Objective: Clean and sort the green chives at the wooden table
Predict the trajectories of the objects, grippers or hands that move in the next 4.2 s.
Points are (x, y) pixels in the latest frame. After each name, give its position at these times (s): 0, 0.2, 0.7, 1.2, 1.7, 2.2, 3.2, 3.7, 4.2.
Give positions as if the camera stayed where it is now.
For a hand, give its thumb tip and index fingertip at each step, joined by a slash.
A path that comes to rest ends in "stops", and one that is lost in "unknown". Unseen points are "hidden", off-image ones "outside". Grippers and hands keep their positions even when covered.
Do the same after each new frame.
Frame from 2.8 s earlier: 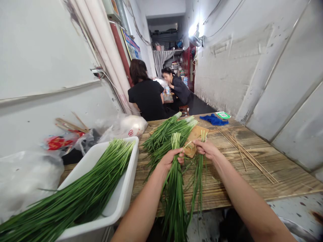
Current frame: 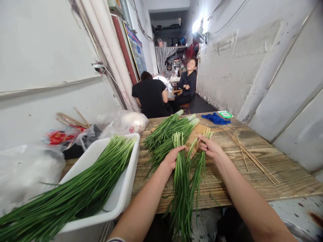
thick bunch of green chives: (181, 183) (182, 182) (182, 182) (181, 183) (180, 183) (178, 183) (176, 183) (174, 182) (173, 183)
thin bunch of green chives: (199, 169) (199, 170) (198, 171) (200, 171) (202, 166) (207, 167) (204, 169) (205, 175) (205, 171)
right hand: (197, 136)/(200, 138) (196, 136)/(199, 138) (192, 140)/(197, 143) (191, 142)/(197, 145) (204, 133)/(209, 136) (197, 139)/(197, 139) (196, 138)/(198, 140) (191, 142)/(194, 145) (191, 147)/(191, 145)

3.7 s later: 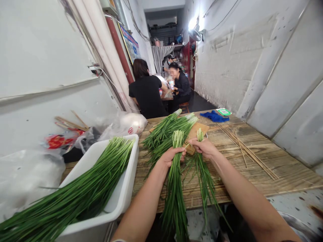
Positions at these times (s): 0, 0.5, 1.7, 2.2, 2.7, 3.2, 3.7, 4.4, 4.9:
right hand: (189, 140)/(193, 144) (190, 145)/(189, 144) (200, 132)/(208, 137) (190, 137)/(196, 142) (191, 138)/(191, 140) (195, 135)/(199, 139) (196, 137)/(198, 137) (192, 135)/(195, 140) (191, 140)/(196, 142)

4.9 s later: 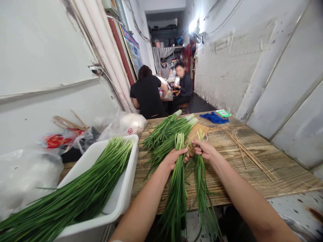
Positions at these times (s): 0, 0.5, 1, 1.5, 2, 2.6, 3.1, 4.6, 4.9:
thin bunch of green chives: (201, 179) (200, 167) (204, 172) (205, 171) (200, 169) (204, 172) (198, 176) (201, 171) (203, 173)
right hand: (191, 141)/(196, 143) (200, 133)/(205, 137) (191, 142)/(194, 143) (192, 141)/(196, 143) (198, 133)/(203, 136) (192, 141)/(194, 141) (191, 136)/(193, 141) (195, 136)/(196, 133) (191, 143)/(191, 139)

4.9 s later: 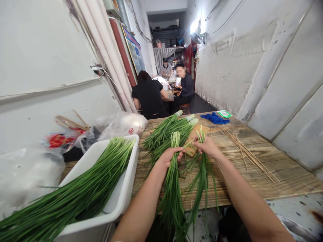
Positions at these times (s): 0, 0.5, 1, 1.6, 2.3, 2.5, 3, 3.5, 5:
thin bunch of green chives: (203, 174) (204, 175) (202, 173) (201, 178) (201, 178) (201, 178) (201, 177) (201, 178) (200, 180)
right hand: (191, 144)/(192, 139) (190, 145)/(193, 146) (198, 134)/(204, 137) (191, 141)/(195, 144) (191, 140)/(194, 143) (190, 141)/(195, 145) (191, 142)/(192, 145) (191, 142)/(194, 145) (188, 139)/(189, 144)

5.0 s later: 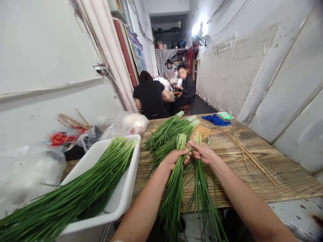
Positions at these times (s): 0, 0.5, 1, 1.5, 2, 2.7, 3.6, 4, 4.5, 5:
thin bunch of green chives: (201, 182) (201, 182) (202, 182) (204, 181) (205, 178) (205, 180) (205, 180) (205, 178) stops
right hand: (190, 140)/(190, 145) (188, 146)/(193, 149) (191, 143)/(196, 145) (188, 148)/(194, 149) (199, 137)/(205, 139) (190, 146)/(188, 143) (190, 145)/(194, 146) (198, 136)/(203, 139) stops

